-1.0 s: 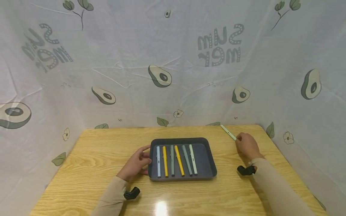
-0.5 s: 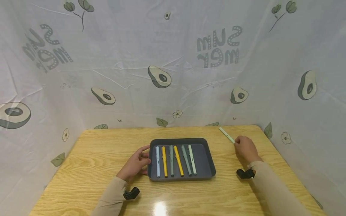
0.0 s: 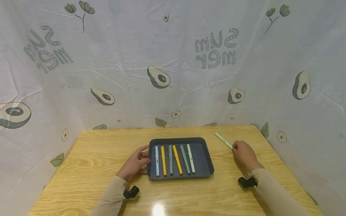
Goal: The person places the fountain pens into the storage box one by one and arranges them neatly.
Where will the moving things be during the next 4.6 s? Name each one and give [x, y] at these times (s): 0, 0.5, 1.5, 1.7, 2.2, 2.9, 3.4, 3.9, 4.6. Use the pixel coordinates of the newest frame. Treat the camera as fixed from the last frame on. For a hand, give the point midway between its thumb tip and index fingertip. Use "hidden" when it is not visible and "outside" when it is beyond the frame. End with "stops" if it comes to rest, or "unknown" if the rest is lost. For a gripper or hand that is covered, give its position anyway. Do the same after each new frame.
pale green fountain pen: [228, 144] [225, 148] [228, 153] [229, 157] [228, 157] [224, 153] [222, 151] [222, 149] [221, 146]
right hand: [236, 149] [236, 152] [230, 150] [229, 152] [228, 150] [225, 146] [223, 143] [223, 142] [223, 138]

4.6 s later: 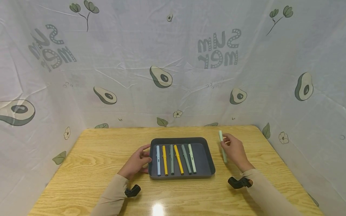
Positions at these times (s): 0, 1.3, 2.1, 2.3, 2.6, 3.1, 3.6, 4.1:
pale green fountain pen: [223, 146] [210, 146] [198, 156] stops
right hand: [225, 138] [211, 139] [200, 150] [200, 151] [200, 147] [200, 145] [215, 139] [212, 148]

